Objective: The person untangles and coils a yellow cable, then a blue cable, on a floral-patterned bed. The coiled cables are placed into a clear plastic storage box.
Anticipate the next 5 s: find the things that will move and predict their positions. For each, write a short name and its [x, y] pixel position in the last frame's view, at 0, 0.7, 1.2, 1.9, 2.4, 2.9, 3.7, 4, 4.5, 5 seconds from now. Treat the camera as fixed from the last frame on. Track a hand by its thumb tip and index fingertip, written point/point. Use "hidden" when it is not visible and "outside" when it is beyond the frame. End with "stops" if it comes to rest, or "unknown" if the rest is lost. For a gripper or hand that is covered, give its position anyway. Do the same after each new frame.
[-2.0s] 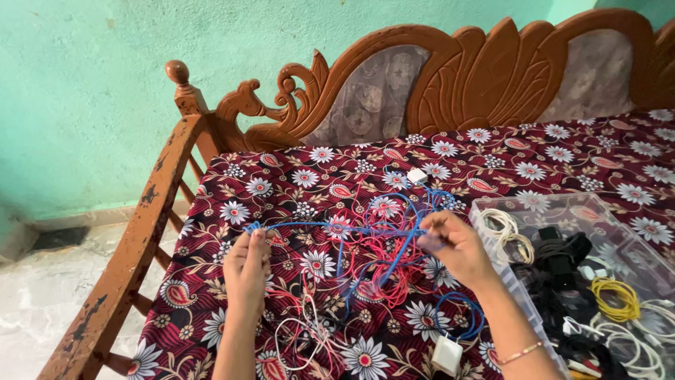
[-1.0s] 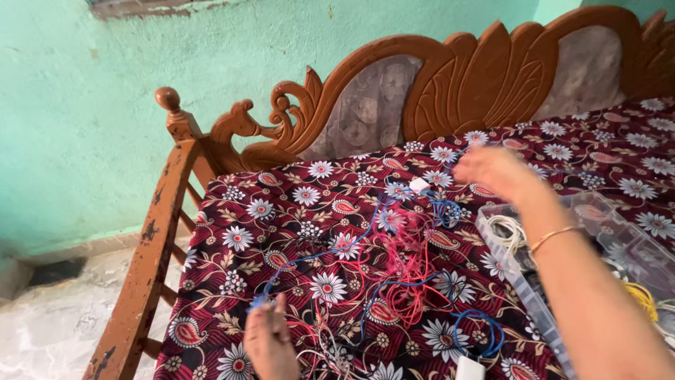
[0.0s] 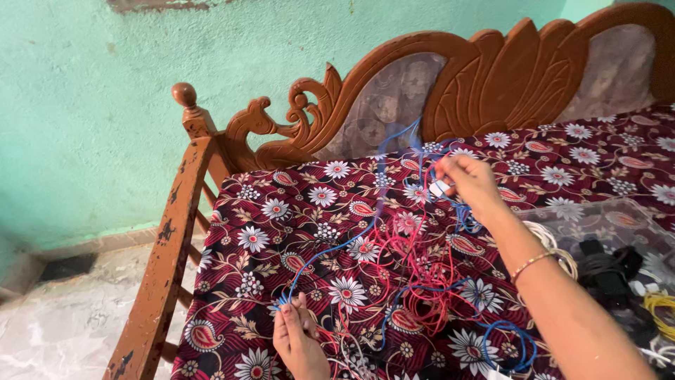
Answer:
long blue cable: [377, 216] [390, 262] [406, 265] [404, 261] [391, 242] [377, 247] [389, 246] [393, 251] [407, 288] [421, 248]
left hand: [284, 307]/[300, 305] [256, 312]/[271, 308] [237, 322]/[252, 315] [226, 327]/[241, 318] [240, 318]/[253, 315] [259, 310]/[270, 306] [243, 316]/[254, 313] [252, 313]/[265, 309] [377, 302]/[381, 307] [324, 296]/[334, 300]
right hand: [452, 158]/[443, 164] [508, 263]/[509, 261] [524, 247]/[533, 242] [558, 191]/[555, 194] [508, 219]/[501, 208] [458, 245]/[447, 223] [549, 208]/[535, 204] [521, 234]/[511, 221] [464, 252]/[449, 239] [570, 215]/[572, 212]

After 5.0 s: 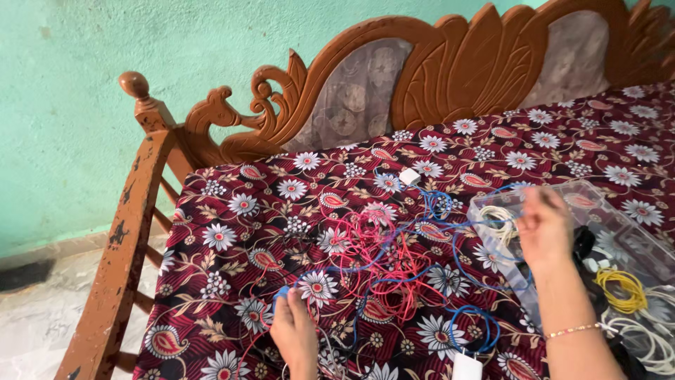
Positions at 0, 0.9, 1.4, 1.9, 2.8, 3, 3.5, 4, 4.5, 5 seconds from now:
long blue cable: [388, 241] [388, 238] [395, 235] [342, 283] [369, 304] [370, 317] [321, 306] [404, 339] [304, 306] [337, 300]
left hand: [292, 294]/[303, 297] [291, 292]/[303, 298] [299, 291]/[312, 295] [300, 300]/[324, 299] [374, 319]/[389, 316] [356, 332]/[390, 328] [341, 312]/[336, 287] [406, 356]/[424, 356] [276, 311]/[292, 281] [355, 312]/[356, 286]
right hand: [529, 202]/[530, 199] [509, 206]/[508, 201] [555, 181]/[551, 173] [374, 296]/[370, 293] [402, 293]/[390, 279] [383, 298]/[377, 286] [371, 344]/[367, 338] [397, 296]/[402, 289] [353, 347]/[354, 329] [383, 316]/[396, 310]

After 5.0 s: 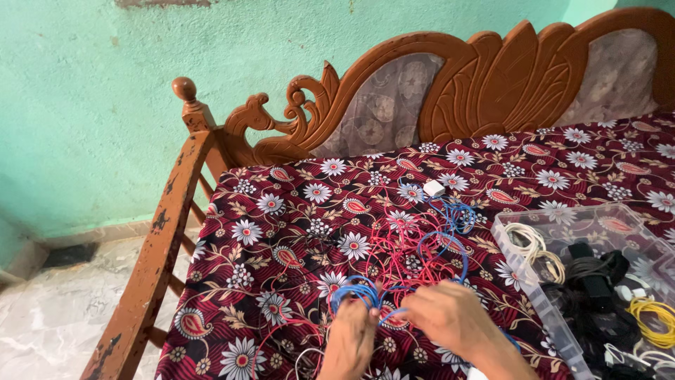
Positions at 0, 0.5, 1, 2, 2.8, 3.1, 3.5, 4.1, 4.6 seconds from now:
long blue cable: [356, 297] [355, 310] [341, 296] [349, 296] [344, 304] [339, 298] [358, 303] [369, 301] [363, 300]
left hand: [373, 309]/[376, 284] [338, 319]/[369, 296] [358, 311]/[356, 284] [372, 306]/[365, 277] [317, 305]/[344, 285] [362, 305]/[351, 282] [382, 320]/[373, 307] [363, 311]/[374, 327] [333, 293]/[351, 308]
right hand: [401, 316]/[414, 312] [389, 302]/[389, 297] [384, 348]/[382, 339] [383, 354]/[388, 347] [383, 323]/[382, 312] [381, 350]/[379, 332] [393, 316]/[384, 306] [424, 251]/[419, 242] [442, 254]/[446, 232]

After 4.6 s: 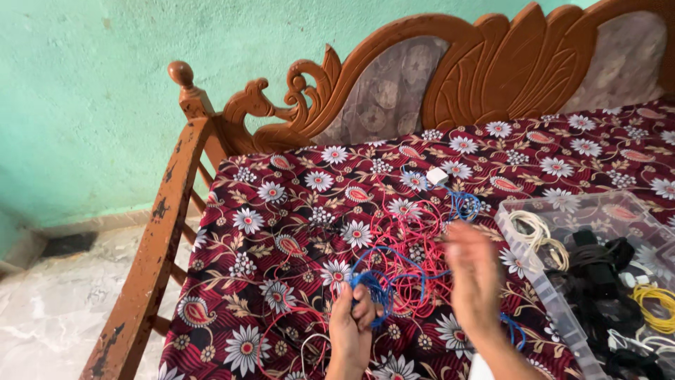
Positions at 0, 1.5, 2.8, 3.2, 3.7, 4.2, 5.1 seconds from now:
long blue cable: [371, 290] [390, 299] [368, 288] [369, 291] [379, 293] [381, 307] [381, 311]
left hand: [341, 283]/[359, 298] [384, 302]/[392, 325] [334, 275]/[347, 308] [339, 280]/[359, 313] [361, 276]/[371, 313] [346, 276]/[352, 309] [337, 278]/[347, 320]
right hand: [453, 244]/[457, 221] [385, 297]/[383, 285] [384, 292]/[384, 297] [387, 292]/[387, 279] [397, 306]/[389, 299] [396, 294]/[382, 291] [407, 289]/[399, 279]

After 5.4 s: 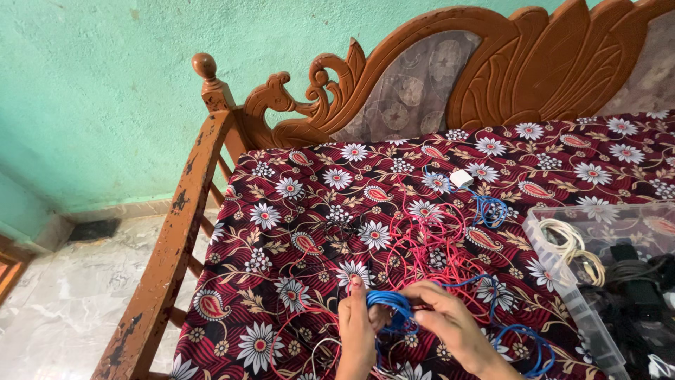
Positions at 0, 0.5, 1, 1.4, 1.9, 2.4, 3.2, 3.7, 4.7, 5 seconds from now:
long blue cable: [390, 309] [399, 309] [399, 306] [402, 310] [407, 310] [405, 306] [398, 311] [403, 306] [410, 325] [418, 333]
left hand: [349, 280]/[365, 318] [361, 283]/[378, 316] [364, 277]/[378, 316] [368, 277]/[378, 315] [367, 282]/[388, 317] [370, 283]/[388, 319] [365, 280]/[380, 318] [366, 280]/[380, 317] [384, 284]/[392, 320] [392, 283]/[401, 314]
right hand: [420, 317]/[401, 303] [405, 320]/[397, 307] [408, 317]/[397, 309] [403, 316]/[398, 282] [409, 323]/[393, 297] [401, 307]/[407, 295] [404, 337]/[400, 288] [405, 306]/[407, 286] [413, 308]/[409, 310] [416, 277]/[401, 294]

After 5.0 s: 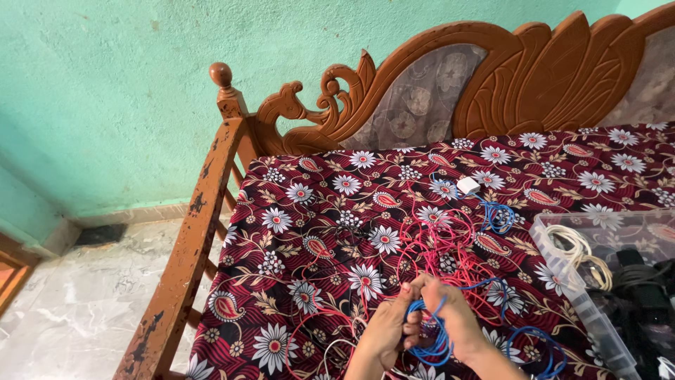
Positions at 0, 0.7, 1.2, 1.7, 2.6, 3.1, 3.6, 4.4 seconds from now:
long blue cable: [428, 331] [389, 300] [392, 296] [403, 297] [420, 293] [425, 304] [433, 307] [406, 280]
left hand: [403, 283]/[411, 313] [352, 280]/[370, 291] [357, 281]/[377, 308] [367, 283]/[390, 312] [410, 280]/[412, 290] [404, 287]/[409, 297] [409, 287]/[419, 298] [381, 286]/[389, 283]
right hand: [425, 277]/[411, 294] [423, 311]/[411, 314] [399, 314]/[392, 298] [400, 295]/[405, 264] [427, 295]/[419, 273] [422, 309]/[422, 265] [459, 263]/[449, 293] [422, 285]/[455, 248]

